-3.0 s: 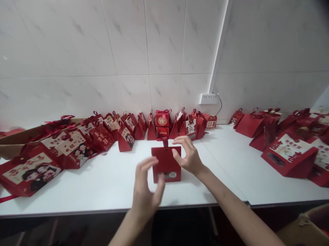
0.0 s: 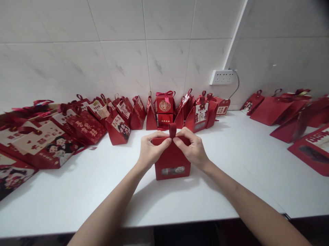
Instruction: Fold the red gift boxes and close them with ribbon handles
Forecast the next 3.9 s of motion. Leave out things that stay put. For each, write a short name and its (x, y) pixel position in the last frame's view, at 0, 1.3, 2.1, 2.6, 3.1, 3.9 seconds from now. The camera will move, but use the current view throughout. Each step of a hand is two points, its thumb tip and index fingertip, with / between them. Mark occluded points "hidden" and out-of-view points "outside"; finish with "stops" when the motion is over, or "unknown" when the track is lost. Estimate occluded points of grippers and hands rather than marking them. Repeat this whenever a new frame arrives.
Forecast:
red gift box with window: (172, 159) (173, 159) (174, 162) (172, 163) (177, 160) (157, 143)
left hand: (171, 138)/(171, 139) (170, 139)/(171, 140) (174, 142)/(174, 139) (180, 144)/(175, 138) outside (152, 235)/(143, 207)

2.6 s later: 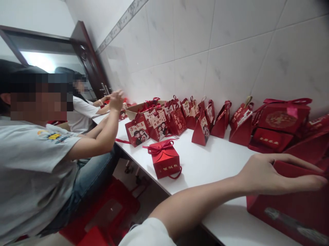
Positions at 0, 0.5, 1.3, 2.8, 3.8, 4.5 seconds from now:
red gift box with window: (293, 205) (307, 207) (263, 164) stops
square red box with ribbon bow: (166, 160) (166, 160) (166, 160) outside hidden hidden
left hand: outside/(318, 173) (145, 153)/(140, 144) outside/(240, 221) unknown

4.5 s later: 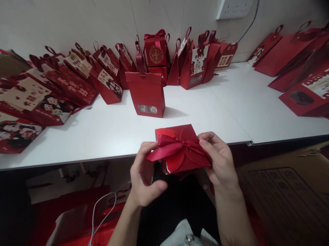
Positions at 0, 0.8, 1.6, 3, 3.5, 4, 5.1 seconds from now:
red gift box with window: (147, 94) (147, 94) (147, 94) (151, 121) (171, 170) (165, 157) (182, 145)
square red box with ribbon bow: (181, 149) (186, 137) (236, 77) (229, 63) stops
left hand: (167, 183)/(157, 141) (164, 152)/(162, 125) (162, 137)/(164, 132) (140, 97)/(137, 100) (155, 97)/(149, 121) (145, 97)/(145, 117) (146, 204)/(141, 138)
right hand: (199, 139)/(201, 139) (200, 144)/(201, 115) (221, 83)/(239, 83) (155, 95)/(156, 98) (172, 120)/(169, 124) (168, 144)/(201, 95) (212, 128)/(192, 126)

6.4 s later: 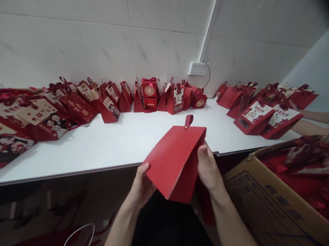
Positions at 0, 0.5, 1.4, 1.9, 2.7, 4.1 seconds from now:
red gift box with window: (175, 163) (186, 178) (159, 178) (184, 204) (188, 202) (188, 202)
left hand: (151, 160)/(161, 161) (161, 186)/(163, 154) (147, 133)/(149, 142) (155, 126)/(171, 136) (172, 151)/(175, 135) (171, 156)/(176, 134)
right hand: (201, 143)/(187, 137) (199, 170)/(194, 150) unknown

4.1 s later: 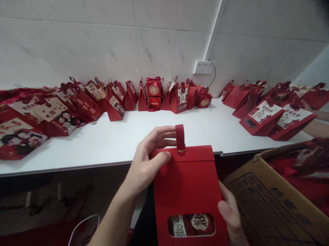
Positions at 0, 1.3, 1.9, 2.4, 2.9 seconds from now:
left hand: (173, 153)/(179, 131) (184, 154)/(195, 146) (171, 157)/(188, 147) (170, 163)/(188, 146) (171, 162)/(185, 145)
right hand: (219, 196)/(199, 179) (194, 158)/(195, 153) (206, 174)/(205, 145) (208, 173)/(209, 149) (208, 174)/(208, 150)

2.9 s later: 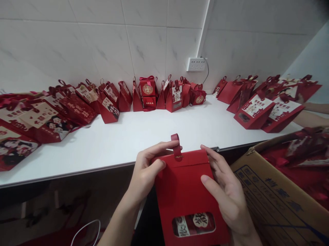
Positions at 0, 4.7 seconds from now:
red gift box with cartoon wedding couple: (46, 122) (71, 101)
left hand: (167, 162)/(179, 144) (81, 113)/(78, 117)

